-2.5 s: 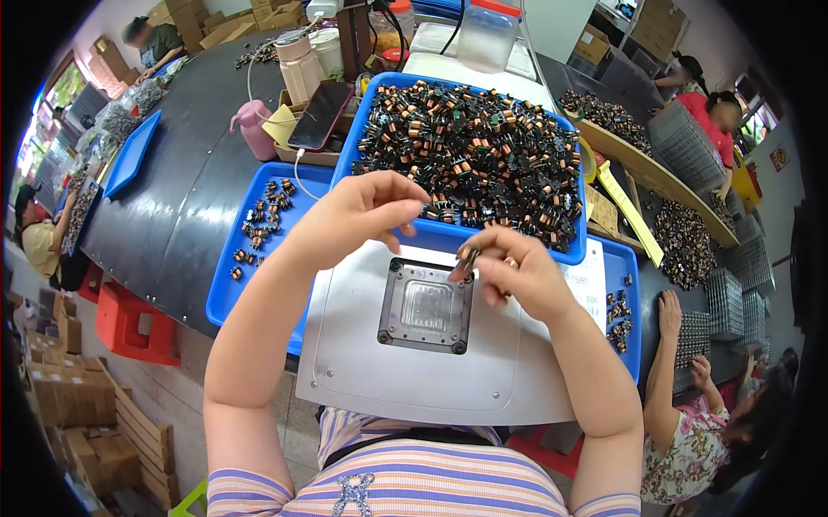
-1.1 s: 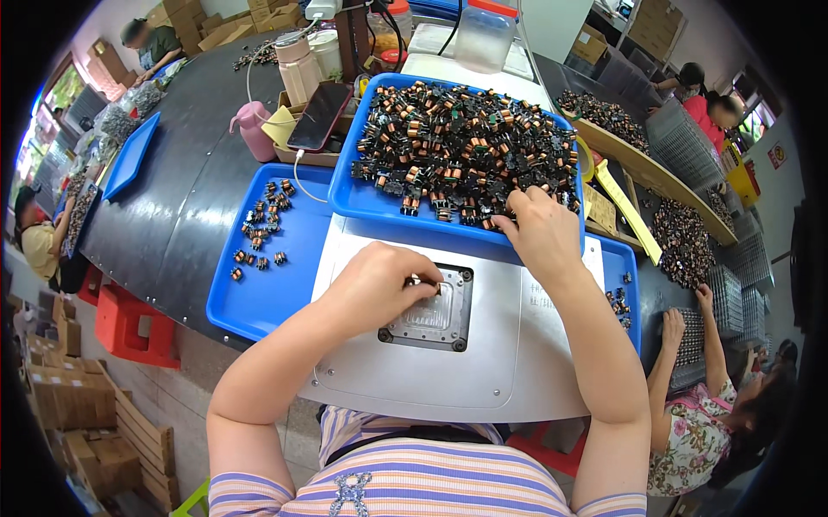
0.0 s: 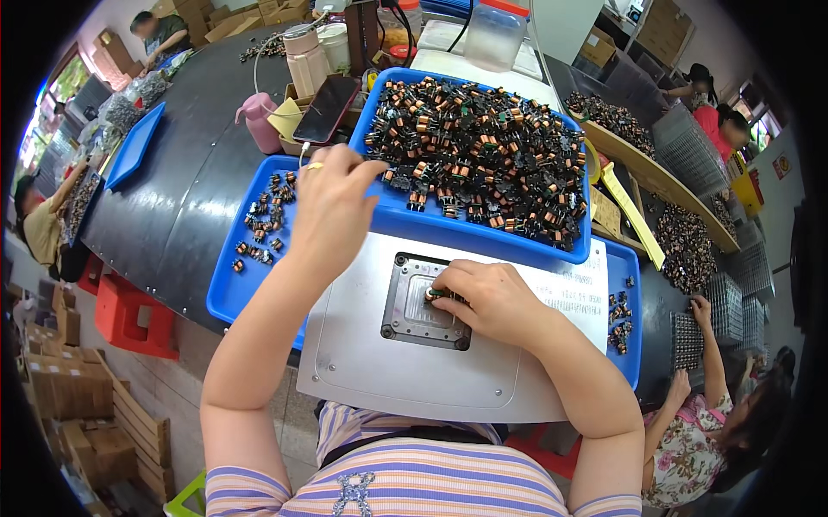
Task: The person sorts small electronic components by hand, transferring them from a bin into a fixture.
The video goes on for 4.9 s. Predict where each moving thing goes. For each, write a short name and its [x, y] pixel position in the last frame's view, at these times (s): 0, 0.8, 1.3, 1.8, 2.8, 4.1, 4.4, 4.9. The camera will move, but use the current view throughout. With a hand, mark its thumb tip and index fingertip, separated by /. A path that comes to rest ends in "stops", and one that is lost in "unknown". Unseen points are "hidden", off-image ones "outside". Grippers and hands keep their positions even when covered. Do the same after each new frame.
small copper coil component: hidden [418, 238] [432, 266] hidden hidden hidden hidden hidden
small copper coil component: hidden hidden hidden [520, 202] [426, 299] hidden hidden hidden
small copper coil component: [417, 200] [417, 200] [417, 200] [417, 200] hidden [435, 290] [405, 270] [346, 231]
small copper coil component: hidden hidden hidden hidden hidden [528, 220] [511, 244] [441, 284]
left hand: [371, 200]/[380, 174] [422, 246]/[421, 221] [431, 265]/[435, 252] [431, 306]/[438, 293] [425, 206]/[394, 190] [430, 292]/[439, 283] [430, 310]/[433, 302] [344, 246]/[349, 221]
right hand: [438, 303]/[442, 291] [590, 224]/[594, 216] [575, 219]/[591, 215] [527, 213]/[530, 199] [434, 308]/[427, 294] [524, 226]/[541, 222] [518, 244]/[519, 232] [443, 294]/[445, 280]

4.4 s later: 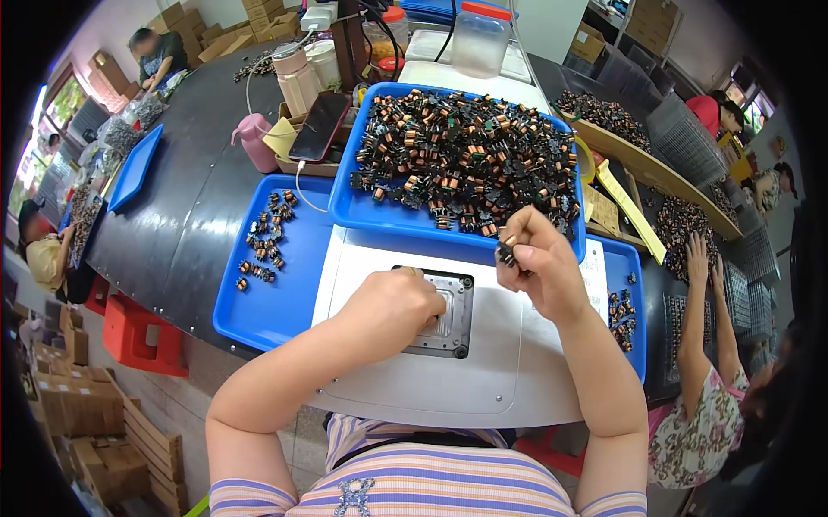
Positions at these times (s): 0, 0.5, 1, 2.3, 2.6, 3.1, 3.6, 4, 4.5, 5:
small copper coil component: [403, 283] [343, 248] hidden hidden hidden hidden hidden hidden hidden hidden
small copper coil component: [506, 252] [441, 294] [428, 313] hidden hidden hidden hidden hidden hidden hidden
small copper coil component: hidden hidden hidden [491, 230] [464, 266] [429, 306] [437, 294] hidden hidden hidden
small copper coil component: hidden hidden hidden hidden hidden [412, 182] [397, 235] [415, 260] hidden hidden
small copper coil component: hidden hidden hidden hidden hidden hidden hidden [566, 201] [510, 219] [483, 233]
left hand: [430, 319]/[433, 312] [344, 261]/[347, 238] [409, 212]/[413, 196] [425, 325]/[435, 312] [410, 216]/[413, 199] [416, 195]/[408, 177] [382, 219]/[405, 239] [405, 246]/[419, 244] [429, 312]/[434, 303] [428, 318]/[433, 310]
right hand: [512, 252]/[513, 240] [442, 304]/[444, 290] [432, 322]/[438, 308] [503, 227]/[480, 214] [464, 279]/[458, 260] [433, 316]/[438, 301] [440, 306]/[444, 293] [544, 197]/[555, 197] [527, 212]/[501, 199] [490, 237]/[471, 230]

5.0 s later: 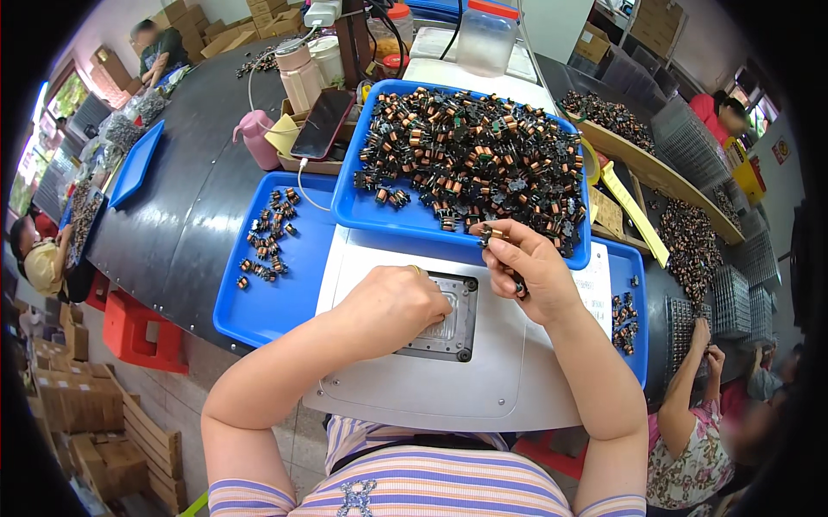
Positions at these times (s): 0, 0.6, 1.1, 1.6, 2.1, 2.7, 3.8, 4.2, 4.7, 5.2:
small copper coil component: [489, 235] [454, 277] [430, 312] [510, 252] hidden hidden hidden hidden hidden hidden
small copper coil component: hidden hidden hidden hidden hidden [503, 230] [429, 314] [431, 311] [447, 291] hidden
small copper coil component: hidden hidden hidden hidden hidden hidden [406, 211] [418, 231] [424, 239] [432, 258]
left hand: [432, 320]/[437, 311] [424, 317]/[435, 308] [389, 206]/[384, 189] [405, 209]/[396, 207] [416, 213]/[411, 204] [428, 322]/[441, 310] [402, 223]/[395, 207] [415, 240]/[419, 230] [418, 245]/[425, 226] [425, 248]/[429, 243]
right hand: [495, 240]/[476, 231] [462, 291]/[449, 273] [441, 321]/[430, 309] [513, 229]/[498, 244] [555, 206]/[568, 206] [515, 237]/[500, 224] [437, 322]/[427, 310] [441, 323]/[430, 309] [460, 297]/[452, 283] [634, 268]/[642, 262]

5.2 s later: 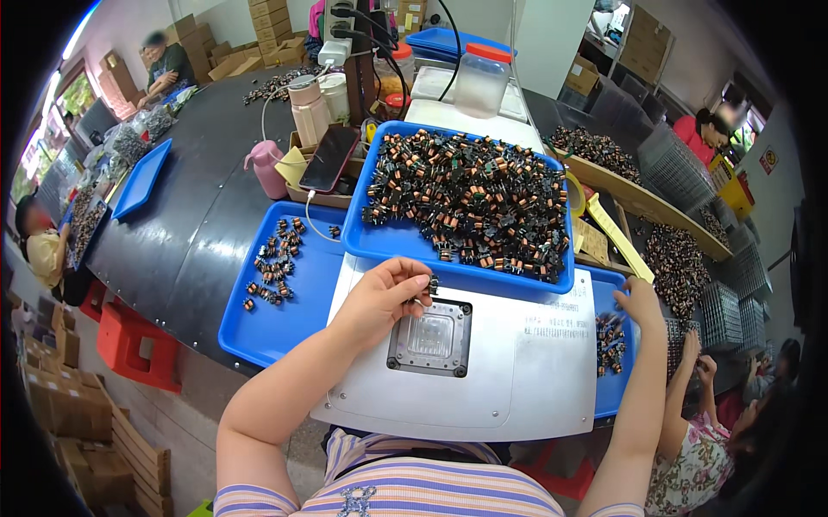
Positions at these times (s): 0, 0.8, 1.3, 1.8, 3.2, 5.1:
small copper coil component: [431, 284] [441, 310] [446, 321] [446, 324] hidden hidden
left hand: [425, 275]/[428, 272] [438, 303]/[438, 297] [445, 317]/[445, 311] [444, 320]/[446, 316] [425, 343]/[431, 340] [385, 219]/[395, 222]
right hand: [618, 291]/[626, 285] [470, 178]/[476, 160] [425, 201]/[422, 174] [427, 244]/[418, 211] [465, 294]/[455, 288] [481, 256]/[488, 253]

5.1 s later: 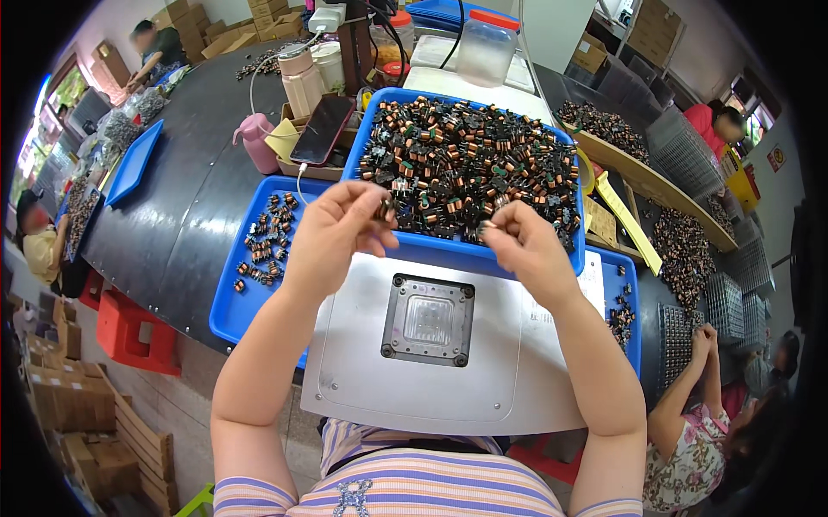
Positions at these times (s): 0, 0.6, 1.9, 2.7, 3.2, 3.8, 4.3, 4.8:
small copper coil component: [488, 229] [460, 272] [483, 260] hidden hidden hidden hidden hidden
small copper coil component: hidden hidden hidden [497, 245] [450, 281] [425, 321] hidden hidden
left hand: [376, 192]/[388, 195] [426, 322]/[436, 309] [414, 252]/[418, 244] [430, 323]/[435, 315] [420, 332]/[428, 321] [392, 204]/[392, 179] [416, 237]/[417, 220] [433, 322]/[437, 316]
right hand: [484, 234]/[491, 230] [465, 282]/[458, 268] [484, 271]/[479, 255] [502, 242]/[495, 246] [459, 287]/[455, 276] [431, 330]/[436, 317] [511, 234]/[511, 244] [492, 237]/[488, 224]

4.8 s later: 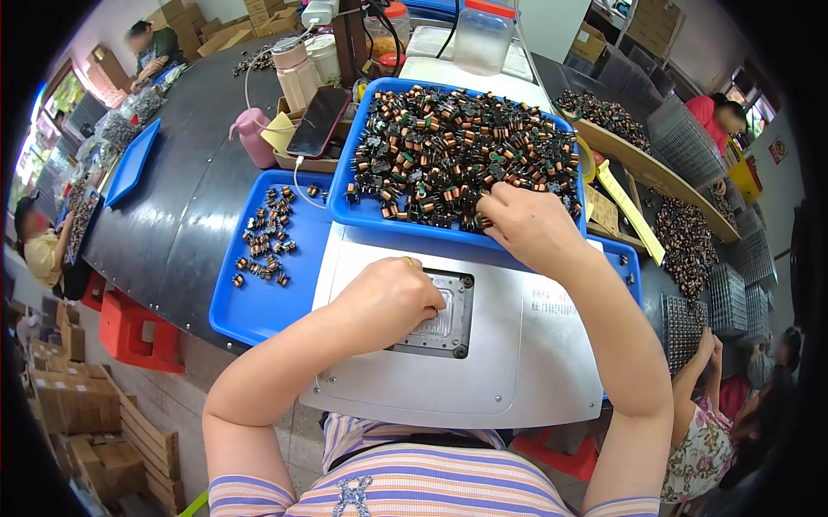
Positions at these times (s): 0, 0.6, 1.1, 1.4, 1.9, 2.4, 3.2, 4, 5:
small copper coil component: hidden [476, 256] [449, 272] [427, 308] [431, 296] hidden hidden hidden hidden
small copper coil component: hidden hidden hidden hidden hidden [428, 229] [441, 332] [418, 272] [275, 263]
small copper coil component: hidden hidden hidden hidden hidden hidden [493, 203] [432, 306] hidden
left hand: [432, 313]/[435, 306] [427, 318]/[432, 310] [422, 313]/[430, 305] [419, 217]/[422, 210] [420, 222]/[423, 204] [433, 242]/[435, 219] [441, 344]/[450, 320] [413, 275]/[421, 262] [281, 269]/[279, 245]
right hand: [490, 226]/[485, 213] [480, 245]/[475, 255] [455, 283]/[455, 270] [434, 314]/[437, 302] [443, 300]/[440, 291] [503, 185]/[520, 185] [496, 219]/[499, 211] [439, 315]/[442, 302] [633, 259]/[638, 259]

